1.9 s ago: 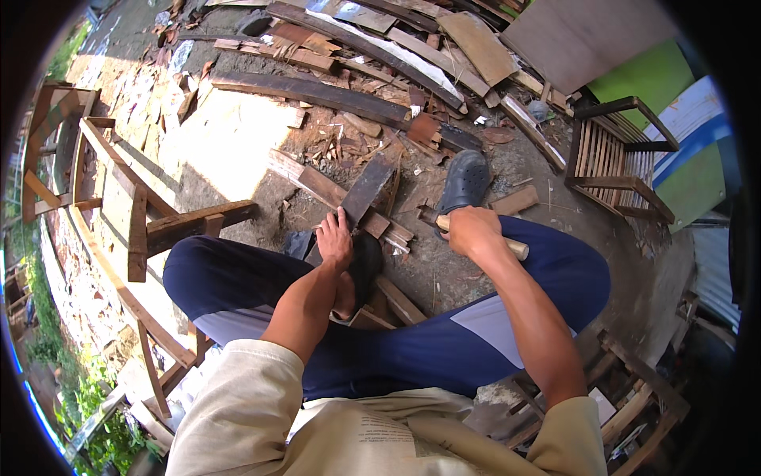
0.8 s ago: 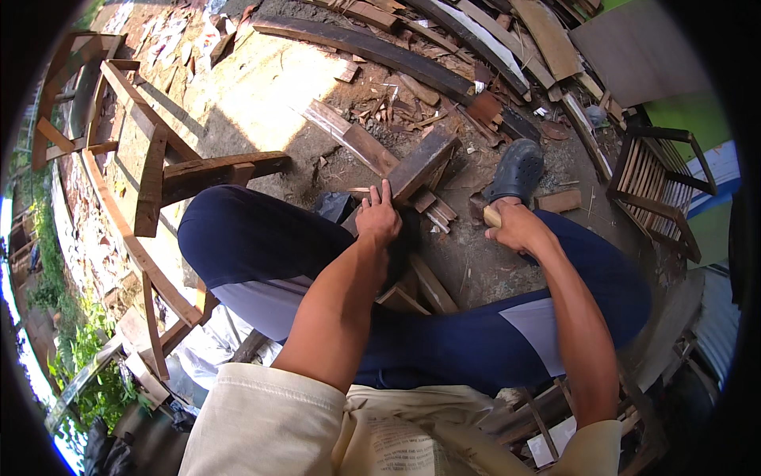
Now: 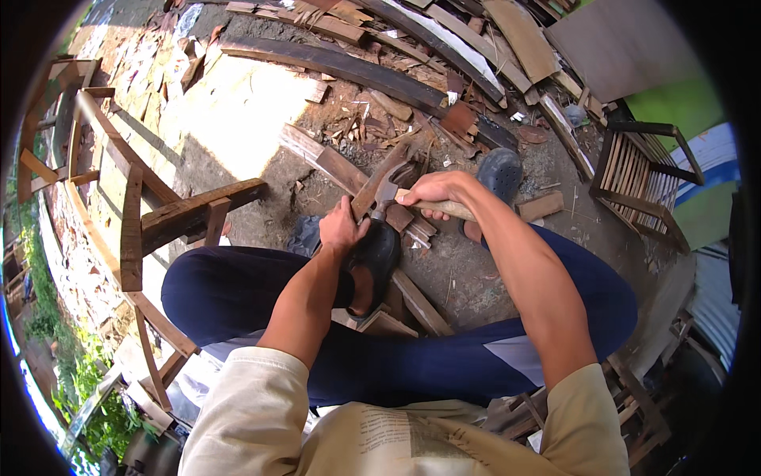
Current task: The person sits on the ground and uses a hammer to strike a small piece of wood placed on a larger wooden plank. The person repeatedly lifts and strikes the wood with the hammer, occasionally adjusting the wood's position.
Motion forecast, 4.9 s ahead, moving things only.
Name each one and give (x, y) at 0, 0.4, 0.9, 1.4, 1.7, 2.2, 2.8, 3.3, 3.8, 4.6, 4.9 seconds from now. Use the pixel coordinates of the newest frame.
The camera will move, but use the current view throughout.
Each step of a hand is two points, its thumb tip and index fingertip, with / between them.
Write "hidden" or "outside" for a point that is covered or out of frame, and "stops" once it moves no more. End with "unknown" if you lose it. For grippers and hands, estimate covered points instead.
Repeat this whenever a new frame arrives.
claw hammer with wooden handle: (419, 200) (415, 181) (420, 168) (405, 167) (400, 169) (391, 168) (389, 167) (379, 163) (365, 172) (354, 196) (370, 181)
long dark wooden plank: (347, 221) (346, 222) (343, 228) (345, 226) (345, 225) (344, 214) (364, 215) stops
left hand: (368, 221)/(348, 204) (374, 220)/(357, 201) (378, 219)/(361, 199) (380, 218)/(363, 198) (379, 218)/(362, 199) (378, 212)/(350, 182) (411, 162)/(405, 163) (402, 162)/(399, 161) (400, 166)/(398, 159) (389, 175)/(389, 170) (395, 175)/(385, 176)
right hand: (399, 200)/(418, 211) (401, 182)/(420, 189) (401, 173)/(435, 179) (409, 167)/(403, 166) (403, 170)/(400, 170) (402, 114)/(398, 129) (479, 49)/(451, 47) (423, 60)/(405, 44) (373, 80)/(362, 58) (383, 73)/(376, 45) (418, 73)/(416, 38)

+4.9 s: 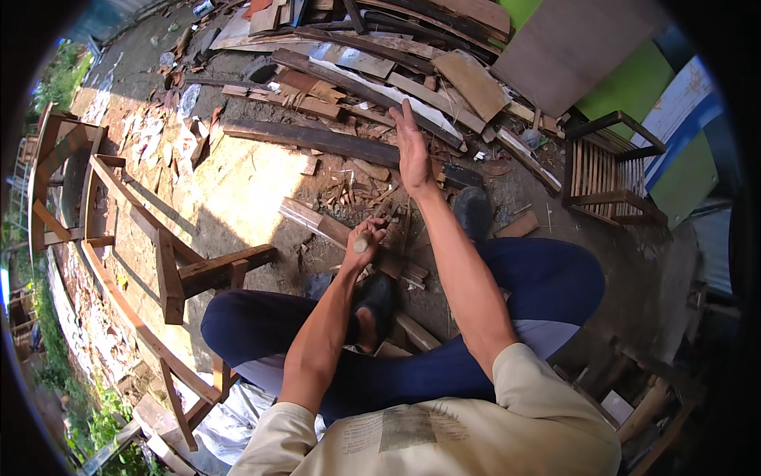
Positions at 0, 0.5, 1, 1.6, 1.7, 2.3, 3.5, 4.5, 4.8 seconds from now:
claw hammer with wooden handle: (363, 242) (360, 241) (357, 241) (350, 252) (349, 252) (360, 263) (419, 216) (449, 213) (447, 218)
long dark wooden plank: (359, 269) (359, 269) (359, 269) (364, 259) (361, 258) (350, 273) (328, 317) (339, 305) (327, 309)
left hand: (382, 233)/(374, 236) (361, 226)/(366, 223) (345, 209)/(346, 226) (361, 236)/(354, 252) (363, 241)/(356, 256) (371, 261)/(362, 268) (382, 286)/(366, 279) (334, 289)/(343, 286) (327, 291)/(335, 286)
right hand: (379, 149)/(376, 119) (333, 232)/(332, 209) (397, 241)/(405, 226) (392, 242)/(396, 249) (406, 245)/(411, 247) (357, 217)/(364, 186) (426, 222)/(427, 215) (451, 201)/(454, 192) (401, 207)/(404, 190)

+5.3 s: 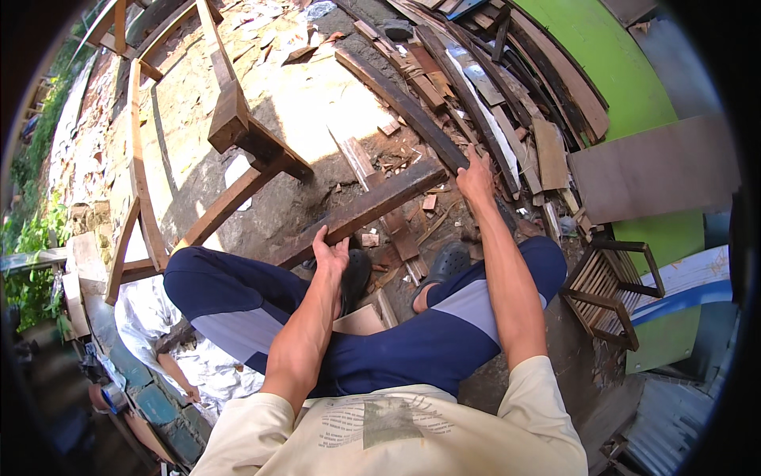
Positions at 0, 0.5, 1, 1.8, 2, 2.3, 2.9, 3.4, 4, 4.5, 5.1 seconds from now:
long dark wooden plank: (319, 236) (307, 229) (296, 244) (270, 228) (253, 215) (233, 236) (245, 271) (252, 279) (234, 286) (214, 289) (225, 276)
left hand: (324, 225)/(331, 224) (319, 216)/(326, 215) (334, 226)/(337, 217) (295, 208)/(304, 202) (246, 220)/(270, 212) (194, 269)/(214, 250) (226, 266)/(246, 258) (248, 264)/(267, 249) (246, 266)/(254, 251) (264, 252)/(269, 238) (282, 249)/(272, 227)
right hand: (458, 165)/(466, 151) (460, 156)/(456, 145) (394, 211)/(368, 163) (340, 198)/(318, 172) (322, 179)/(301, 155) (306, 162)/(282, 152) (360, 198)/(334, 168) (349, 229)/(327, 195) (349, 213)/(322, 181) (372, 211)/(348, 167) (385, 209)/(371, 160)

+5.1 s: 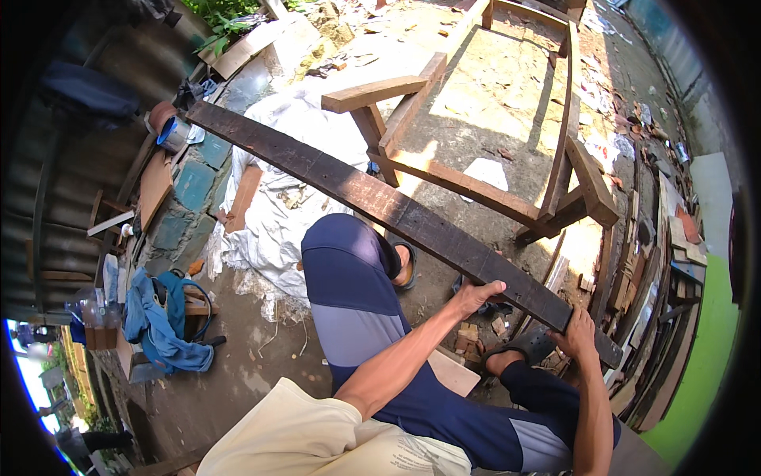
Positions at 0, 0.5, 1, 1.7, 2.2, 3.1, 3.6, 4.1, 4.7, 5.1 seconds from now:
claw hammer with wooden handle: hidden hidden hidden hidden hidden (539, 408) (550, 401) (594, 365) (552, 325) (548, 313)
long dark wooden plank: (416, 224) (464, 242) (512, 260) (571, 286) (546, 310) (523, 297) (506, 277) (493, 291) (483, 281) (481, 281)
left hand: (502, 285)/(497, 255) (507, 285)/(504, 250) (492, 264)/(495, 218) (526, 274)/(524, 217) (494, 269)/(505, 264) (483, 266)/(486, 269) (488, 268)/(492, 270) (497, 297)/(501, 302) (495, 290)/(480, 268) (491, 301)/(483, 267)
right hand: (549, 335)/(577, 300) (542, 334)/(570, 305) (548, 317)/(581, 277) (549, 307)/(571, 281) (513, 305)/(531, 286) (538, 411)/(541, 421) (552, 411)/(557, 414) (595, 383)/(605, 379) (554, 333)/(564, 325) (545, 311)/(552, 310)

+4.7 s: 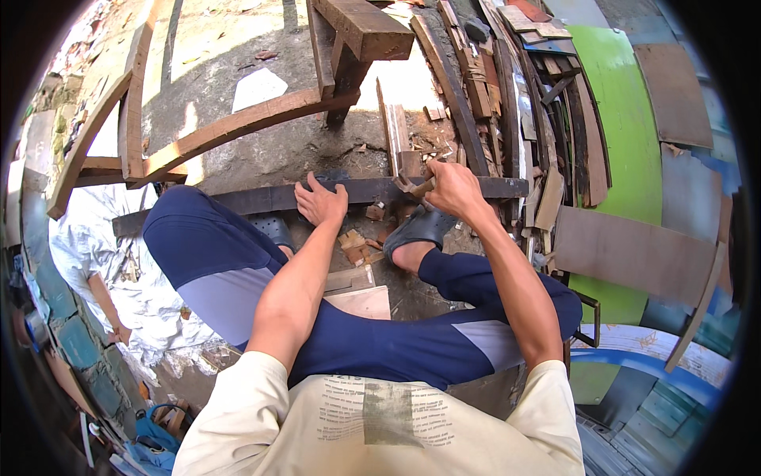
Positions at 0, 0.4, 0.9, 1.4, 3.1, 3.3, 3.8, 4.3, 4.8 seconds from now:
claw hammer with wooden handle: (422, 187) (411, 174) (414, 175) (404, 158) (405, 170) (409, 178) (408, 168) (421, 95) (416, 191)
left hand: (342, 188)/(313, 179) (349, 198)/(316, 174) stops
right hand: (430, 193)/(436, 178) (405, 177)/(413, 168) (410, 150)/(413, 166) (398, 136)/(397, 151) (398, 149)/(401, 164) (405, 163)/(406, 178) (405, 143)/(407, 156) (433, 57)/(429, 67) (419, 175)/(423, 187)

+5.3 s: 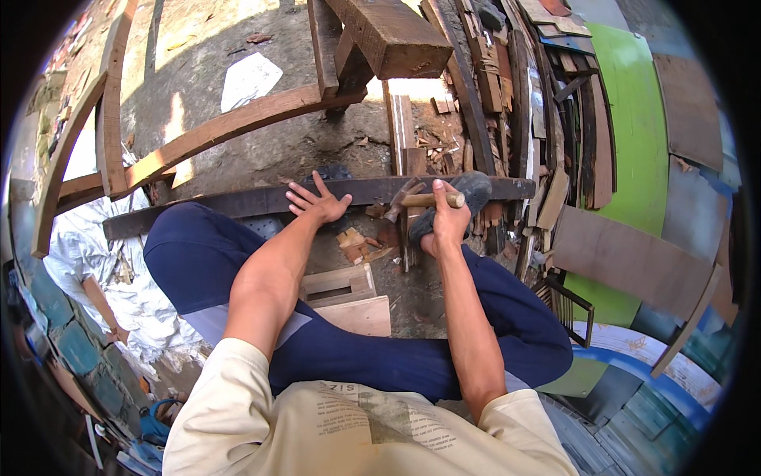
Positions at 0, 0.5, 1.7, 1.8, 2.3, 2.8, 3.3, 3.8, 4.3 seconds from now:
claw hammer with wooden handle: (422, 200) (422, 190) (351, 183) (370, 173) (401, 172) (397, 158) (379, 122) (424, 187) (415, 205)
right hand: (436, 181)/(438, 184) (432, 166)/(427, 177) (318, 185)/(328, 179) (344, 166)/(352, 166) (389, 153)/(397, 163) (384, 136)/(391, 146) (377, 95)/(376, 108) (455, 160)/(449, 167) (420, 219)/(429, 209)

